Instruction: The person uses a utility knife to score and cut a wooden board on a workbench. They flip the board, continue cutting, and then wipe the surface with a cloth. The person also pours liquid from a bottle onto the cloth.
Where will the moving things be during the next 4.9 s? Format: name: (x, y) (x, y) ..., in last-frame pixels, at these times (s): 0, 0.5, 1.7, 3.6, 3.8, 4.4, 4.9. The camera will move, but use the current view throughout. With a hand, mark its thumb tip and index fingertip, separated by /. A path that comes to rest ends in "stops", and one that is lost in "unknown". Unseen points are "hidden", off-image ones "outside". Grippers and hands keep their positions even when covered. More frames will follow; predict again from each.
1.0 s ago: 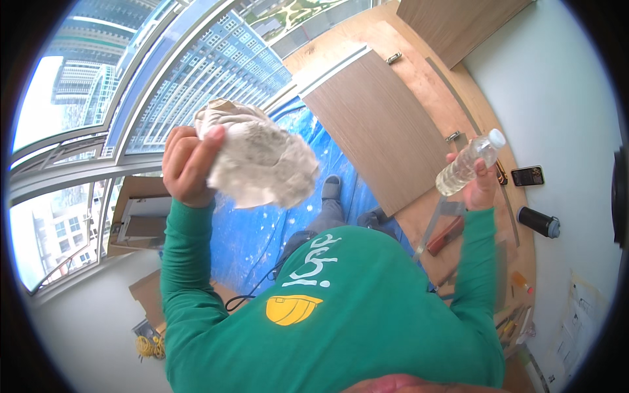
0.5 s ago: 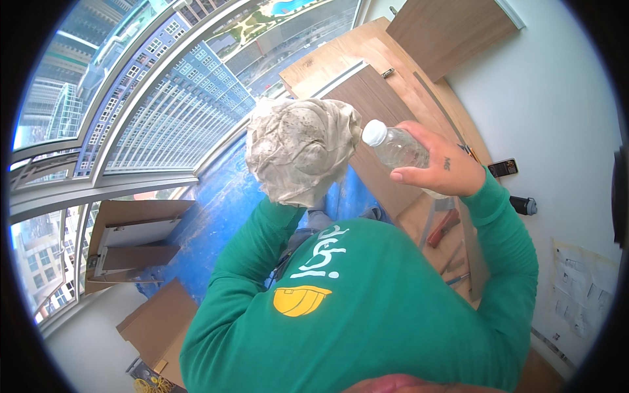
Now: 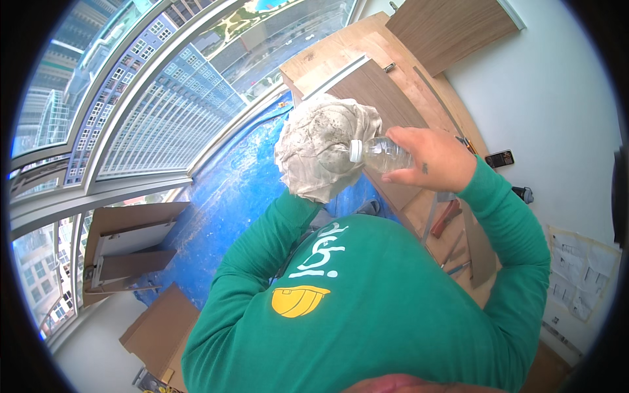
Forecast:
stained white cloth: (322, 147) (320, 148) (319, 153) (368, 200) (360, 201) (399, 171) (413, 168)
clear plastic bottle with white cap: (387, 154) (377, 139) (378, 148) (480, 121) stops
left hand: (362, 150)/(356, 116) (359, 158)/(346, 117) (363, 161)/(355, 126) (367, 183)/(363, 170) (369, 190)/(354, 174) (377, 155)/(380, 145) (404, 149)/(411, 146)
right hand: (387, 177)/(395, 142) (392, 166)/(404, 134) (388, 172)/(406, 147) (466, 114)/(476, 118) (471, 122)/(477, 126) (436, 163)/(417, 152) (438, 181)/(426, 161)

